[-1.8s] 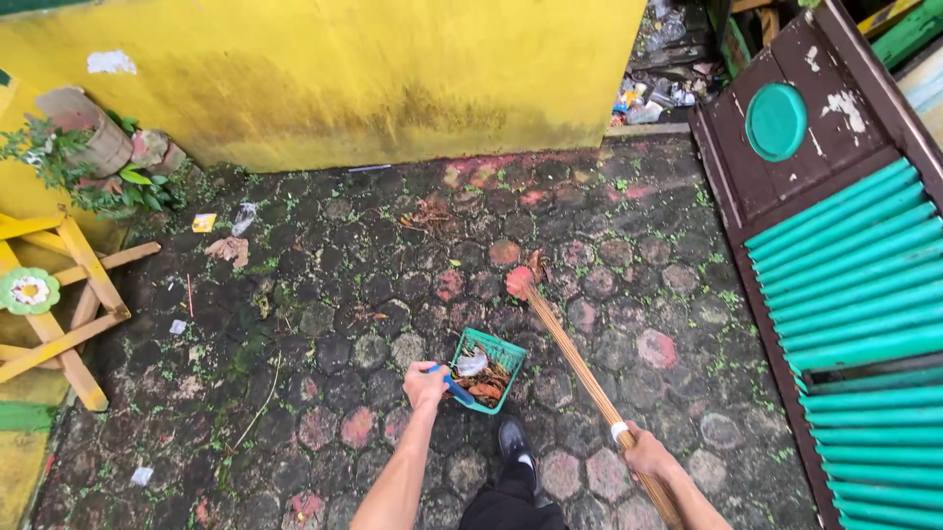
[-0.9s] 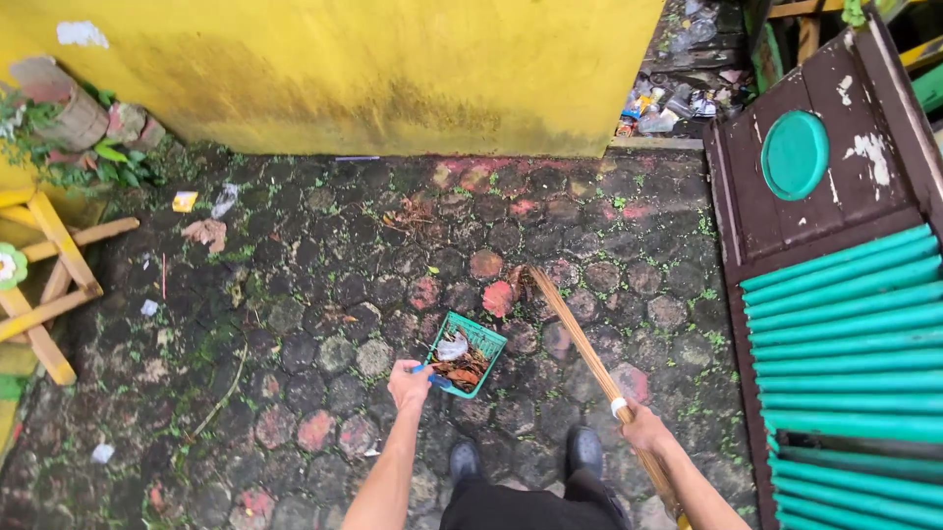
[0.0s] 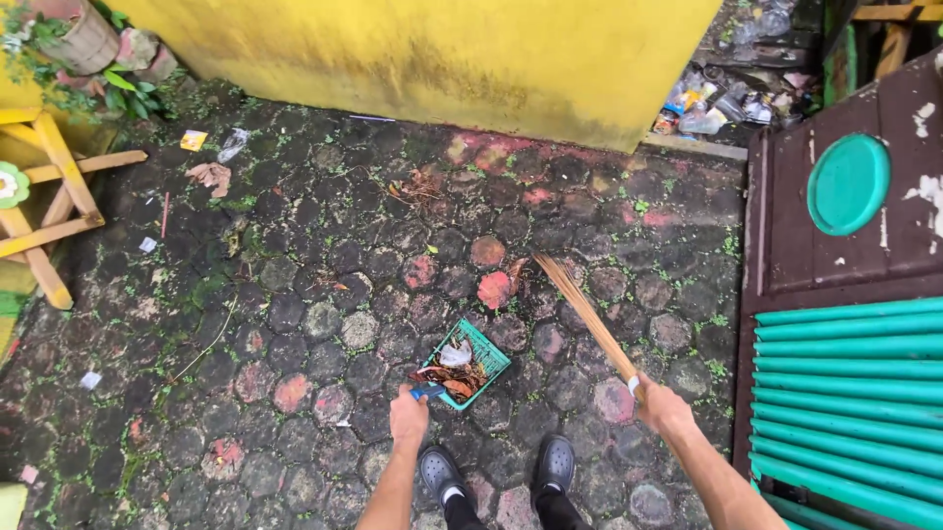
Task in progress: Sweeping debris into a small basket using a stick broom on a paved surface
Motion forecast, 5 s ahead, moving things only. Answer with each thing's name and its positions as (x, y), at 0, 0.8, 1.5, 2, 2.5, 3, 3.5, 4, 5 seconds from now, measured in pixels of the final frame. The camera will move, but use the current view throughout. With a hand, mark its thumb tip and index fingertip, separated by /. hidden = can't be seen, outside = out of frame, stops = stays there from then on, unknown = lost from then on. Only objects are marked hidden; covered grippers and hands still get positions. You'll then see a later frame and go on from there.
stick broom: (614, 353) (616, 355) (575, 385) (577, 300) (541, 367) (543, 391) (554, 409) (604, 368) (552, 381)
teal basket dustpan with blue handle: (463, 365) (452, 365) (407, 359) (400, 354) (405, 359) (389, 371) (395, 373) (408, 364) (399, 370)
left hand: (421, 397)/(410, 388) (384, 388)/(378, 382) (369, 382)/(360, 376) (383, 411)/(356, 384) (402, 404)/(372, 373) (391, 422)/(368, 378) (393, 425)/(364, 378) (400, 423)/(371, 372) (402, 424)/(369, 377)
right hand: (649, 411)/(640, 375) (647, 407)/(640, 366) (606, 456)/(604, 408) (588, 344)/(598, 317) (572, 405)/(567, 385) (572, 461)/(572, 414) (585, 478)/(585, 433) (610, 419)/(621, 393) (562, 426)/(567, 412)

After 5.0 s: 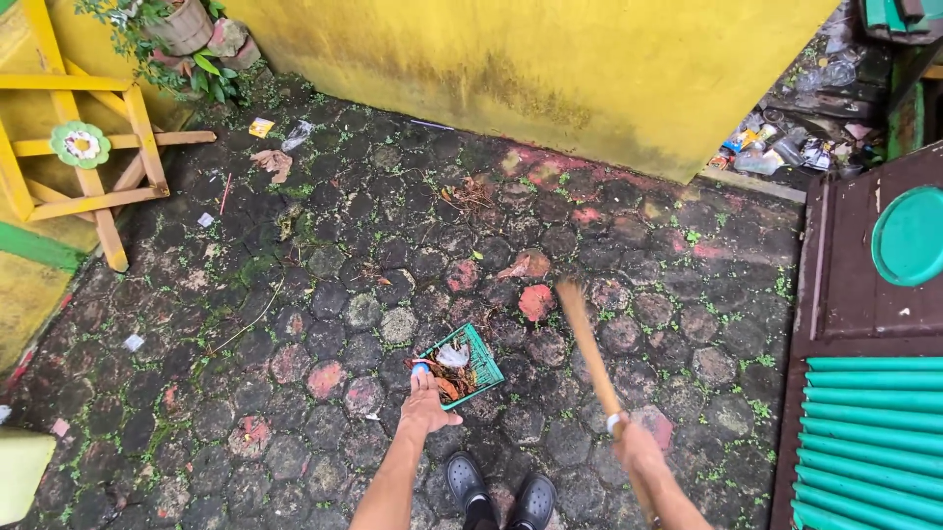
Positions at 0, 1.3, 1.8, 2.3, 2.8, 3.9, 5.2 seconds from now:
stick broom: (607, 397) (570, 401) (559, 401) (545, 389) (523, 400) (379, 413) (281, 446)
teal basket dustpan with blue handle: (460, 368) (456, 366) (459, 364) (437, 376) (377, 430) (296, 475) outside
left hand: (460, 421)/(429, 371) (462, 413)/(428, 365) (423, 379)/(414, 368) (373, 397)/(368, 393) (324, 437)/(321, 425) (231, 500)/(226, 490) outside
right hand: (616, 444)/(620, 431) (624, 470)/(605, 431) (615, 462)/(595, 425) (594, 449)/(580, 424) (557, 465)/(556, 425) (426, 437)/(405, 407) (323, 479)/(313, 447)

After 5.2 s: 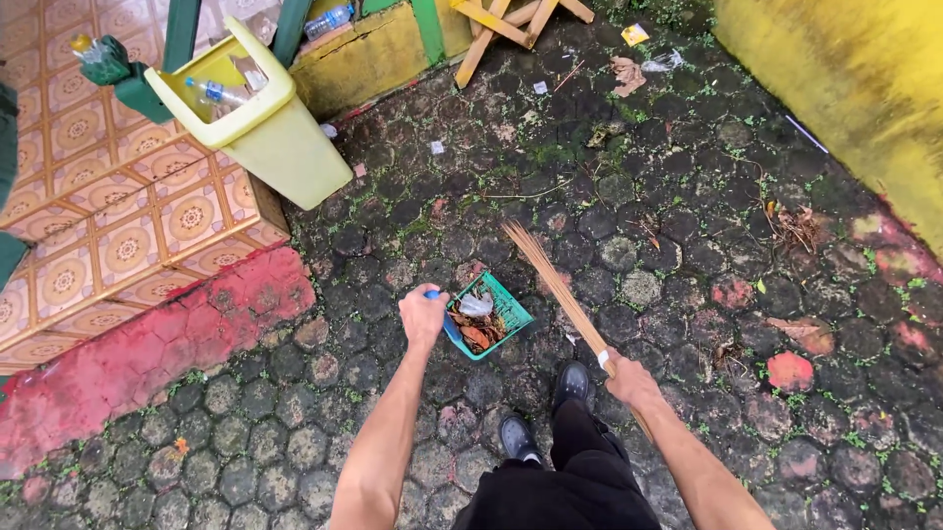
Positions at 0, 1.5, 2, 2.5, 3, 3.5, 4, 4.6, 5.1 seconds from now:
stick broom: (586, 331) (496, 331) (465, 362) (496, 357) (445, 325) (499, 347) (481, 324) (498, 319) (519, 336)
teal basket dustpan with blue handle: (483, 315) (382, 309) (381, 324) (378, 317) (384, 320) (378, 315) (384, 313) (375, 317) (381, 320)
left hand: (445, 298)/(440, 292) (331, 318)/(332, 312) (344, 344)/(341, 339) (345, 328)/(343, 325) (351, 326)/(348, 319) (353, 322)/(351, 320) (359, 322)/(357, 316) (359, 326)/(356, 320) (346, 335)/(346, 326)
right hand: (606, 384)/(605, 352) (509, 395)/(512, 366) (487, 427)/(485, 389) (528, 425)/(519, 392) (461, 368)/(459, 350) (521, 436)/(523, 391) (500, 368)/(497, 351) (501, 365)/(510, 353) (522, 392)/(535, 364)

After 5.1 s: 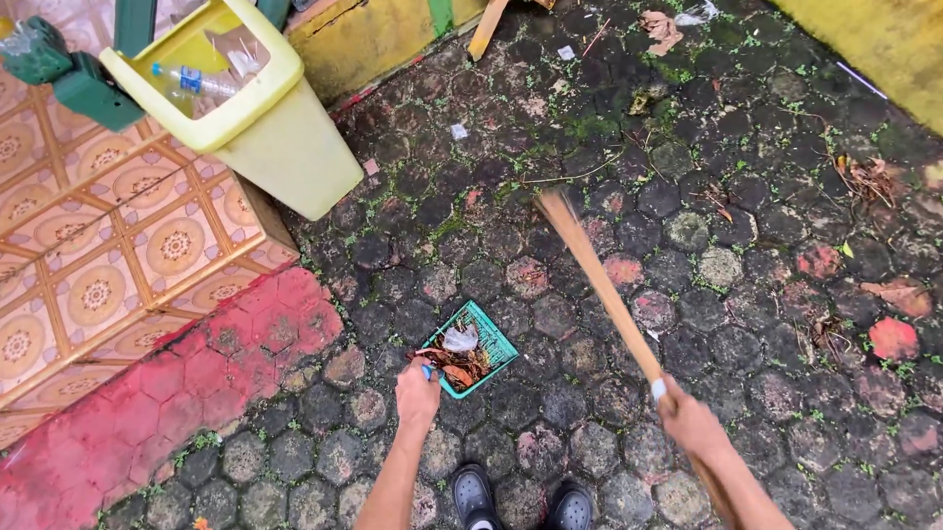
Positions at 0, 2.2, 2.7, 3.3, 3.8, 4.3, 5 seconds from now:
stick broom: (637, 346) hidden (590, 383) (573, 343) (526, 310) (500, 304) (470, 379)
teal basket dustpan with blue handle: (467, 350) (445, 296) (425, 303) (409, 298) (359, 283) (356, 282) (333, 329)
left hand: (431, 375)/(428, 364) (422, 310)/(410, 296) (385, 311)/(381, 303) (349, 322)/(347, 315) (311, 305)/(309, 292) (331, 301)/(311, 284) (293, 349)/(284, 341)

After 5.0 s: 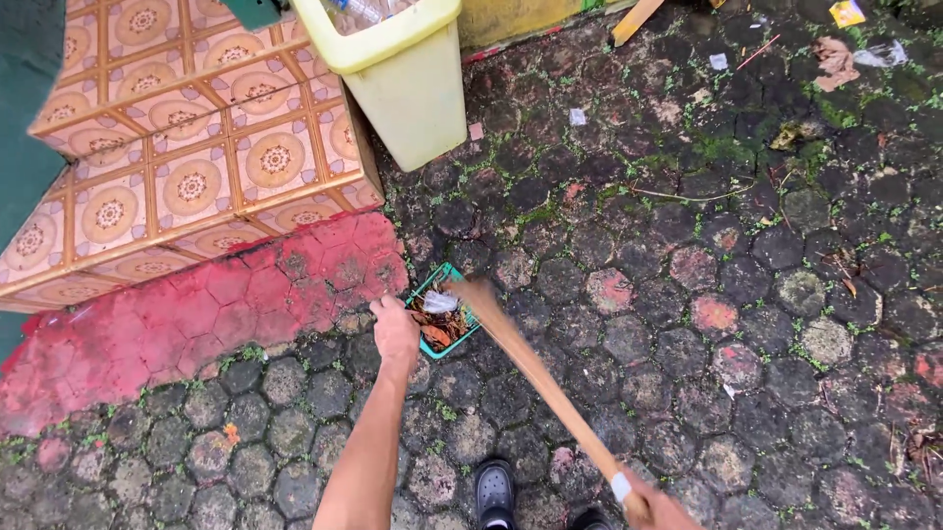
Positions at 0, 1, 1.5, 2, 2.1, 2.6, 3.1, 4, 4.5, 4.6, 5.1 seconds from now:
stick broom: (563, 411) (754, 454) (731, 463) (707, 471) (728, 468) outside outside outside outside outside outside
teal basket dustpan with blue handle: (442, 312) (563, 329) (570, 338) (655, 352) (693, 354) (864, 410) outside outside outside outside outside
left hand: (400, 320)/(394, 309) (519, 326)/(520, 319) (530, 328)/(529, 326) (578, 333)/(582, 329) (615, 338)/(619, 330) (767, 358)/(771, 354) (928, 409)/(930, 407) outside outside outside outside
right hand: (627, 519)/(625, 463) outside unknown

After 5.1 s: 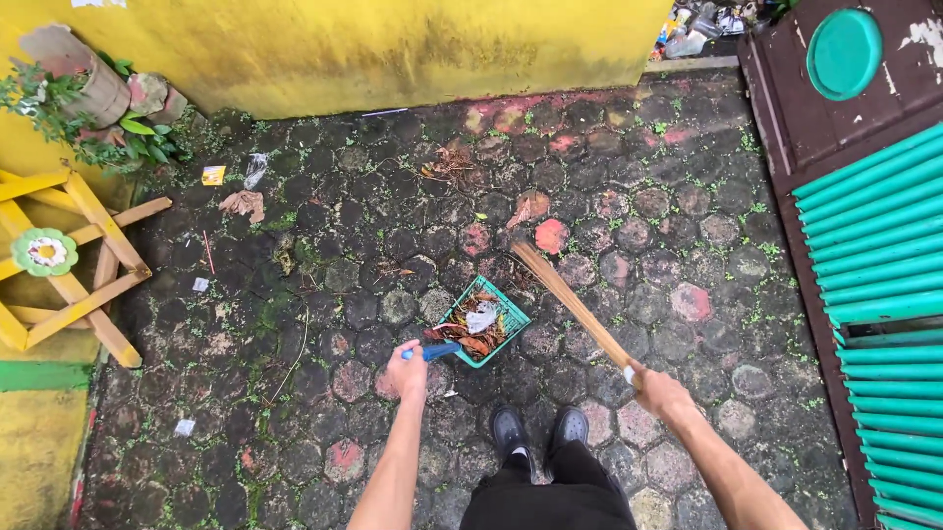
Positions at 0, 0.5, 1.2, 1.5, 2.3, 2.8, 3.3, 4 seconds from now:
stick broom: (609, 344) (633, 376) (633, 384) (669, 379) (681, 408) (683, 408) (629, 412) (594, 377)
teal basket dustpan with blue handle: (480, 321) (477, 324) (483, 334) (484, 338) (501, 330) (521, 313) (522, 295) (518, 291)
left hand: (420, 348)/(418, 342) (418, 344)/(418, 339) (427, 338)/(426, 332) (431, 336)/(431, 331) (444, 313)/(443, 308) (468, 293)/(466, 286) (488, 269)/(484, 259) (497, 272)/(498, 266)
right hand: (636, 397)/(626, 365) (654, 411)/(644, 388) (653, 405)/(634, 389) (687, 403)/(671, 390) (690, 479)/(694, 443) (678, 461)/(691, 432) (604, 443)/(630, 428) (571, 406)/(597, 406)

